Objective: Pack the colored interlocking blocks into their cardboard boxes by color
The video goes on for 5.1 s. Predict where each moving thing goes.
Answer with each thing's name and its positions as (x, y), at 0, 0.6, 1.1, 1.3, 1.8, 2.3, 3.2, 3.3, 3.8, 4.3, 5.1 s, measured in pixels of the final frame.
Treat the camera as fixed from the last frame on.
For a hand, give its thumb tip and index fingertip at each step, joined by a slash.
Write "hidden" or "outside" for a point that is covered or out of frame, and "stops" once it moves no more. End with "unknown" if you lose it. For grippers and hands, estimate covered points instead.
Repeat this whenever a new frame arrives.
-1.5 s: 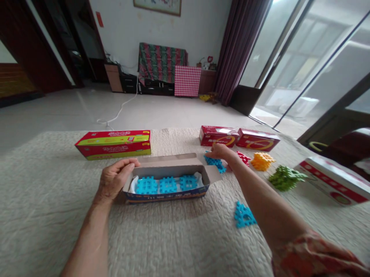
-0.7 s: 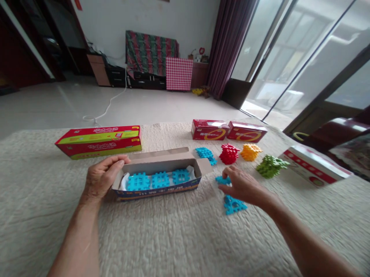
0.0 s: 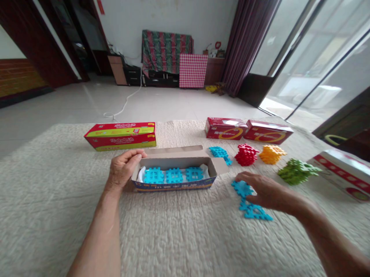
solid blue square block: (243, 189) (206, 160) (180, 167) (179, 167) (177, 174) stops
blue square frame block: hidden hidden hidden hidden hidden (215, 149) (239, 179) (239, 179) (245, 167) (201, 166) (197, 174)
right hand: (250, 195)/(234, 183) (207, 170)/(203, 154) (181, 175)/(176, 163) (179, 176)/(175, 161) (216, 141)/(214, 136) (211, 148)/(216, 144) (240, 187)/(236, 174) (242, 187)/(234, 173) (244, 174)/(238, 162) (204, 173)/(197, 163) (227, 149)/(221, 145)

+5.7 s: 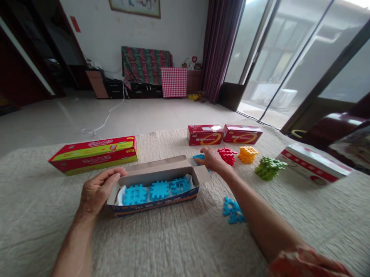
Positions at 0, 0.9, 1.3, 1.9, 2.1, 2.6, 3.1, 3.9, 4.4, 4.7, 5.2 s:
blue square block with round hole: (199, 158) (220, 180) (221, 185) (220, 185) (222, 175) (188, 175) (186, 178) (182, 184) stops
blue square frame block: hidden hidden hidden hidden hidden hidden hidden hidden (201, 158) (217, 164) (221, 186)
right hand: (196, 159)/(200, 153) (224, 188)/(214, 175) (225, 188)/(215, 179) (224, 191)/(214, 180) (223, 181)/(218, 170) (189, 185)/(182, 171) (188, 187)/(182, 172) (203, 158)/(203, 152) (199, 160)/(200, 156) (214, 168)/(214, 163) (229, 190)/(213, 180)

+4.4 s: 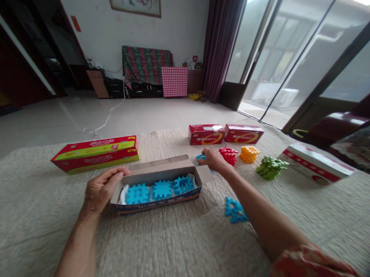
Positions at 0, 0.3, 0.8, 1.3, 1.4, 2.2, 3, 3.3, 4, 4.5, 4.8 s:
blue square frame block: (202, 158) (218, 164) (222, 186) (227, 170) (215, 166) (162, 188) stops
solid blue square block: hidden hidden hidden hidden hidden hidden (204, 160) (204, 159) (219, 184) (220, 186) (222, 186)
right hand: (200, 160)/(202, 156) (215, 168)/(216, 163) (231, 190)/(214, 180) (226, 177)/(219, 164) (215, 174)/(210, 159) (164, 190)/(155, 176) (202, 161)/(203, 157) (202, 162)/(204, 157) (223, 192)/(217, 177) (226, 190)/(213, 180) (227, 190)/(216, 180)

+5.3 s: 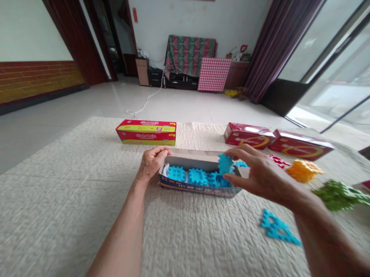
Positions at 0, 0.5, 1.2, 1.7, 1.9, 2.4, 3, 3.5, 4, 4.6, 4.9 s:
solid blue square block: (226, 164) (178, 166) (177, 173) stops
blue square block with round hole: hidden hidden hidden (243, 166) (244, 166) (255, 191) (267, 171) (203, 170) (199, 175) stops
right hand: (227, 173)/(225, 156) (179, 173)/(177, 162) (256, 161)/(253, 157) (243, 175)/(248, 167) (244, 175)/(249, 166) (262, 202)/(248, 182) (265, 178)/(262, 164) (206, 179)/(201, 165) (220, 167)/(216, 158) (240, 173)/(241, 168) (242, 169)/(245, 164)

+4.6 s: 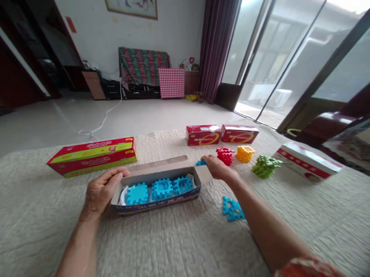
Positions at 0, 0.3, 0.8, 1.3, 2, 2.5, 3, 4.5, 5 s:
blue square block with four holes: (202, 163) (204, 161) (214, 178) (219, 179) (188, 176) (185, 183) stops
blue square frame block: hidden hidden (202, 164) (202, 164) (202, 164) (202, 164) (202, 164) (216, 180) (223, 173)
right hand: (201, 171)/(202, 165) (202, 167)/(204, 161) (216, 188)/(209, 174) (219, 184)/(216, 177) (188, 185)/(183, 172) (189, 185)/(183, 168) (205, 158)/(202, 153) (225, 187)/(214, 176) (223, 178)/(214, 168)

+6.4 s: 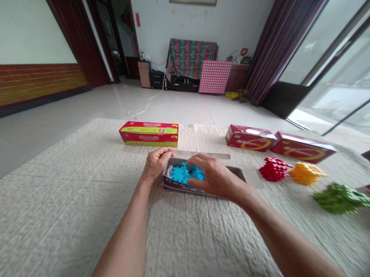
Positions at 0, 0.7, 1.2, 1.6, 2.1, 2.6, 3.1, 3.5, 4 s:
blue triangular block: (272, 223) (272, 223) (272, 223) (279, 230) (275, 206) (234, 180) (206, 176) stops
right hand: (192, 178)/(187, 168) (227, 172)/(223, 163) (296, 252)/(275, 220) (286, 245)/(273, 228) (280, 213)/(274, 199) (233, 183)/(229, 175) (212, 180)/(207, 171) (249, 171)/(246, 169) (288, 236)/(265, 213)

